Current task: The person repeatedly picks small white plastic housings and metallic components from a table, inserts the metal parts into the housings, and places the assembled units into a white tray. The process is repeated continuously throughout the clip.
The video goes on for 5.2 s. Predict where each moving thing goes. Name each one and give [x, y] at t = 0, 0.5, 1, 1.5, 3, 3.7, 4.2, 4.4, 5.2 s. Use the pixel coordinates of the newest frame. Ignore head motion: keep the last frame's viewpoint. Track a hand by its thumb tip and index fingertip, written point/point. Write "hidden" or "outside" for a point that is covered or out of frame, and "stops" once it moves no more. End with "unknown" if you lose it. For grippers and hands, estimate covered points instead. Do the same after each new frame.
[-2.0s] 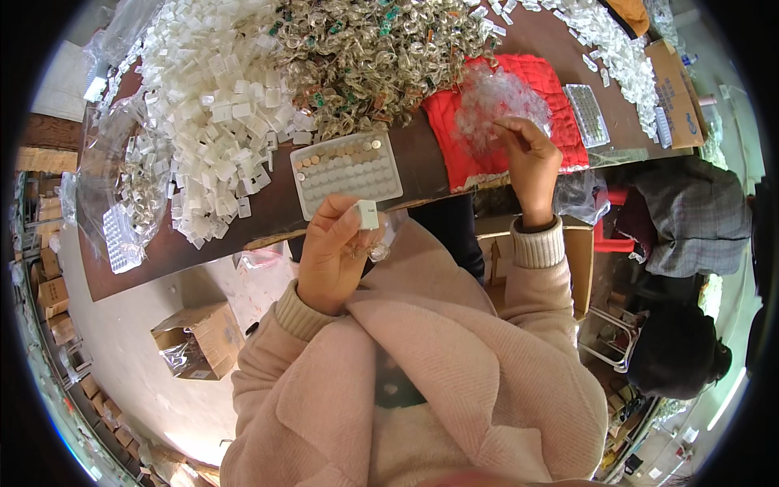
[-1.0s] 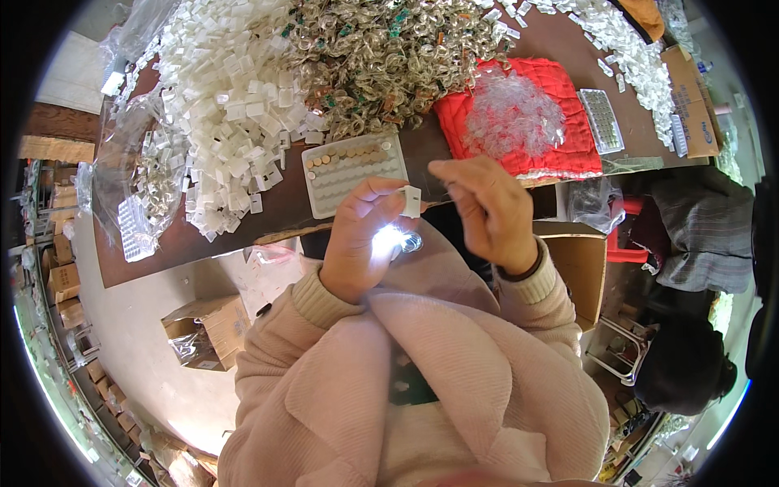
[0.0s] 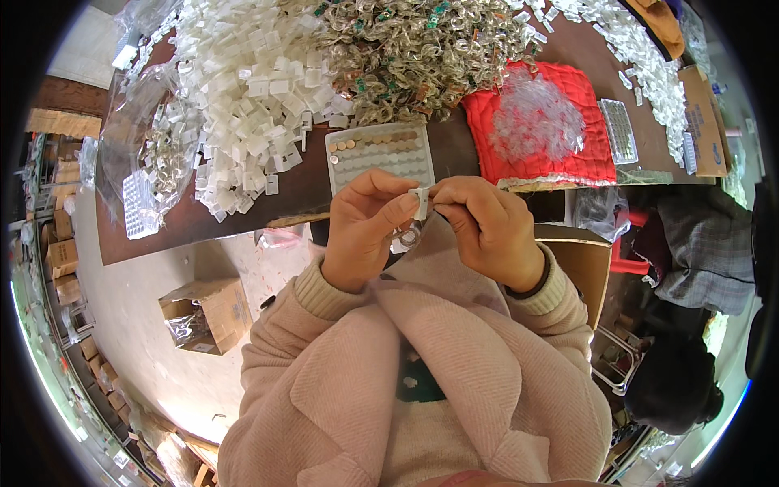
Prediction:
white plastic housing with LED string: [419, 205] [412, 190] [382, 188] [370, 189] [300, 196] [295, 213] [300, 216] [301, 220] hidden
white hinged plastic housing: hidden hidden hidden hidden [313, 156] [311, 174] [310, 174] [311, 177] [328, 181]
coiled LED wire with green board: hidden hidden [527, 59] [492, 103] [341, 165] [331, 194] [375, 198] [382, 191] [360, 224]
left hand: [410, 203]/[407, 187] [400, 191]/[397, 176] [370, 176]/[389, 169] [386, 182]/[393, 175] [326, 180]/[314, 162] [335, 200]/[309, 189] [323, 197]/[297, 191] [329, 205]/[304, 194] [321, 202]/[319, 192]
right hand: [442, 207]/[443, 198] [444, 185]/[441, 167] [526, 54]/[535, 59] [496, 122]/[493, 110] [360, 168]/[351, 154] [352, 209]/[336, 190] [349, 202]/[348, 171] [353, 197]/[357, 172] [406, 167]/[398, 150]

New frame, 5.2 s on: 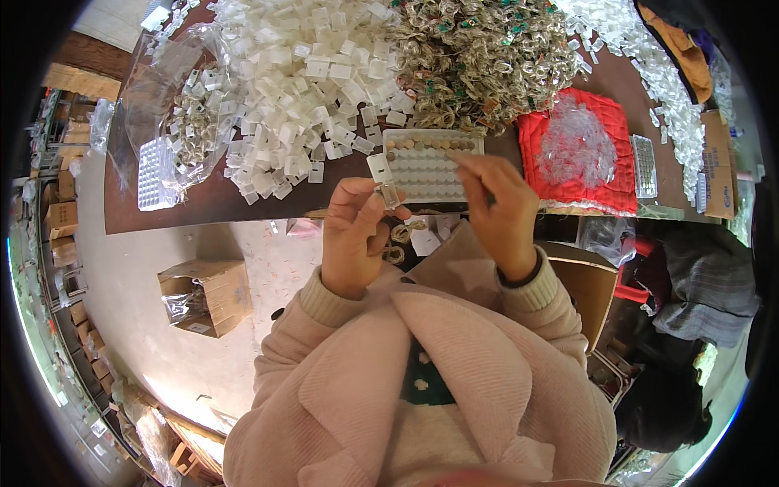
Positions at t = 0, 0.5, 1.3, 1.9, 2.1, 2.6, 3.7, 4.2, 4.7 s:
white hinged plastic housing: [383, 178] [396, 176] [405, 178] [374, 175] [370, 175] [382, 179] [415, 190] [404, 200] [414, 208]
coiled LED wire with green board: [411, 226] [410, 228] [407, 239] [391, 229] [386, 227] [391, 232] [407, 250] [405, 247] [418, 251]
left hand: [373, 198]/[372, 188] [384, 195]/[383, 183] [393, 203]/[391, 190] [366, 193]/[363, 184] [358, 191]/[359, 184] [371, 190]/[370, 182] [392, 203]/[406, 194] [383, 192]/[399, 182] [394, 196]/[407, 195]
right hand: [462, 176]/[459, 158] [451, 168]/[446, 154] [424, 203]/[420, 189] [411, 184]/[393, 161] [407, 163]/[390, 145] [400, 184]/[392, 179] [421, 175]/[413, 163] [421, 214]/[413, 201] [429, 216]/[425, 206]

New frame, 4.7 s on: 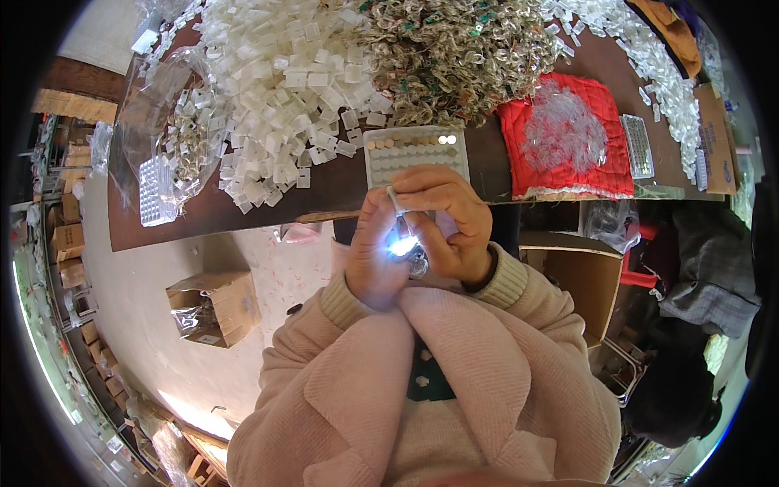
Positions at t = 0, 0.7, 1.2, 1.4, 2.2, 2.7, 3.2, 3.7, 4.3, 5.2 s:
white hinged plastic housing: [396, 205] [442, 214] [439, 214] [439, 214] [449, 211] [442, 220] [436, 229] [393, 205] [402, 209] [368, 213]
coiled LED wire with green board: [405, 247] [433, 255] [428, 255] [431, 252] [437, 247] [423, 253] [422, 264] [397, 245] [411, 248] [395, 244]
coiled LED wire with green board: hidden hidden hidden hidden hidden hidden hidden [474, 105] [456, 211] [427, 207]
left hand: [378, 195]/[390, 193] [427, 210]/[430, 201] [425, 205]/[430, 197] [427, 205]/[436, 197] [434, 206]/[437, 193] [429, 212]/[429, 198] [427, 223]/[424, 209] [384, 191]/[400, 189] [425, 211]/[429, 186] [394, 206]/[391, 192]
right hand: [410, 211]/[403, 201] [536, 169]/[537, 157] [531, 167]/[534, 162] [535, 161]/[538, 155] [504, 199]/[490, 179] [464, 223]/[448, 196] [454, 219]/[458, 214] [454, 102]/[485, 90] [455, 200]/[450, 180] [421, 212]/[422, 186]

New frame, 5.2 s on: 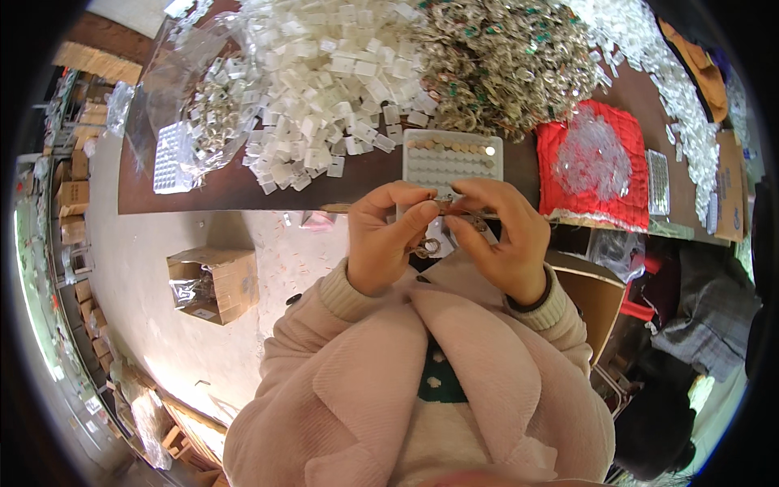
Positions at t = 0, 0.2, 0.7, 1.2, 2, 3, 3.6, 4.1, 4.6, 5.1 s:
coiled LED wire with green board: [463, 215] [444, 203] [454, 203] [452, 198] [463, 198] [438, 211] [444, 212] [435, 213] [421, 205] [451, 235]
white hinged plastic housing: hidden hidden hidden hidden [434, 210] [417, 188] [427, 183] [423, 182] [412, 182] [416, 183]
left hand: [430, 209]/[429, 195] [422, 205]/[424, 187] [284, 128]/[273, 110] [264, 117]/[259, 108] [414, 206]/[423, 193] [422, 216]/[412, 185] [421, 215]/[409, 195] [419, 220]/[404, 196] [418, 214]/[397, 195] [414, 215]/[397, 197]
right hand: [455, 219]/[461, 194] [459, 208]/[459, 193] [464, 206]/[464, 193] [466, 203]/[463, 190] [468, 188]/[457, 172] [447, 216]/[442, 196] [453, 218]/[445, 196] [444, 227]/[439, 201] [440, 225]/[433, 202] [442, 221]/[448, 198]

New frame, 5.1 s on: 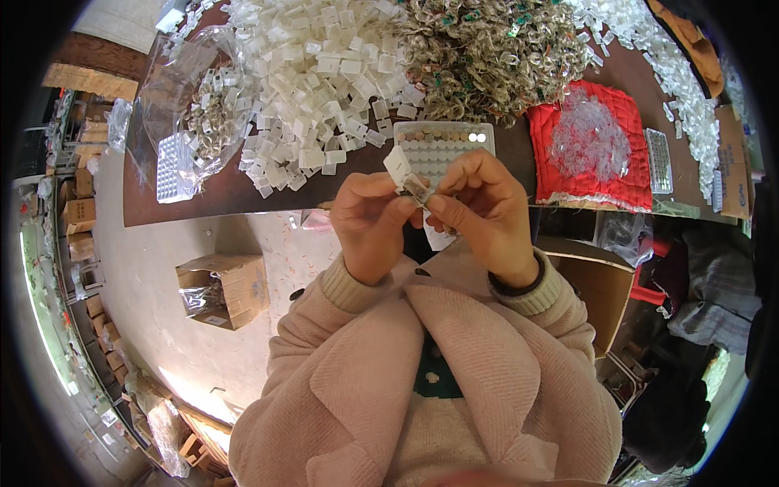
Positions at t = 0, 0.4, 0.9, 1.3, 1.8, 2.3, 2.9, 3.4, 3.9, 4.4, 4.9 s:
coiled LED wire with green board: [443, 223] [423, 215] [404, 223] [419, 222] [429, 218] [423, 229] [421, 226] [420, 233] [420, 240] [423, 239] [428, 244]
white hinged plastic housing: [404, 173] [392, 171] [391, 172] [411, 168] [425, 162] [428, 169] [422, 168] [427, 173] [430, 180] [421, 195] [421, 197]
left hand: [406, 206]/[386, 188] [390, 197]/[378, 181] [383, 193]/[378, 178] [396, 189]/[395, 171] [413, 190]/[410, 172] [410, 190]/[412, 179] [407, 186]/[408, 173] [408, 193]/[413, 183] [409, 194]/[416, 185] [398, 194]/[422, 174] [409, 201]/[426, 189]
right hand: [433, 209]/[437, 185] [427, 214]/[418, 187] [486, 155]/[486, 145] [483, 142]/[479, 129] [443, 189]/[432, 175] [440, 193]/[431, 174] [485, 145]/[482, 135] [443, 193]/[435, 178] [440, 178]/[442, 153] [438, 211]/[431, 197] [444, 216]/[438, 200]

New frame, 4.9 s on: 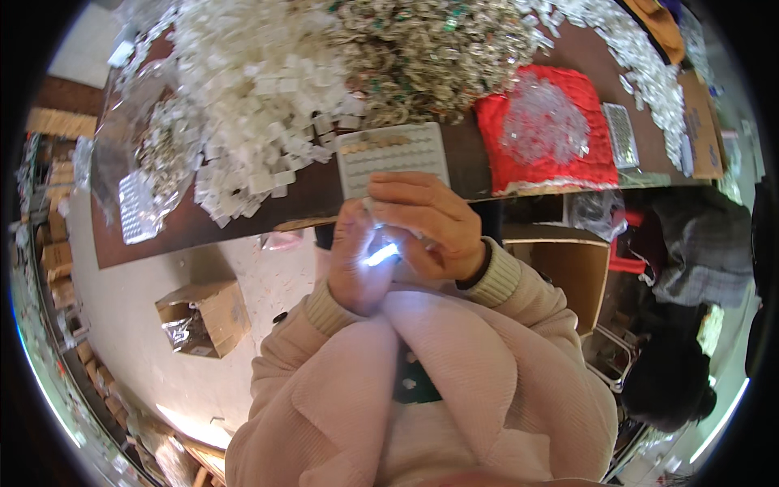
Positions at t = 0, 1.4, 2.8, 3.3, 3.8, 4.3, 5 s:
coiled LED wire with green board: [383, 254] [406, 250] [320, 237] hidden hidden hidden hidden
white hinged plastic housing: [369, 209] [414, 213] [308, 211] [298, 208] hidden hidden hidden
white hinged plastic housing: hidden hidden hidden [305, 167] [309, 182] [313, 180] [330, 179]
coiled LED wire bundle: hidden hidden hidden hidden [387, 83] [472, 51] [510, 92]
left hand: [358, 215]/[375, 200] [395, 210]/[402, 197] [295, 212]/[303, 198] [301, 204]/[306, 191] [306, 200]/[316, 189] [308, 195]/[320, 186] [321, 194]/[340, 187]
right hand: [395, 225]/[384, 211] [444, 204]/[431, 183] [342, 188]/[333, 179] [329, 184]/[330, 177] [393, 83]/[403, 72] [499, 42]/[489, 40] [520, 99]/[520, 88]

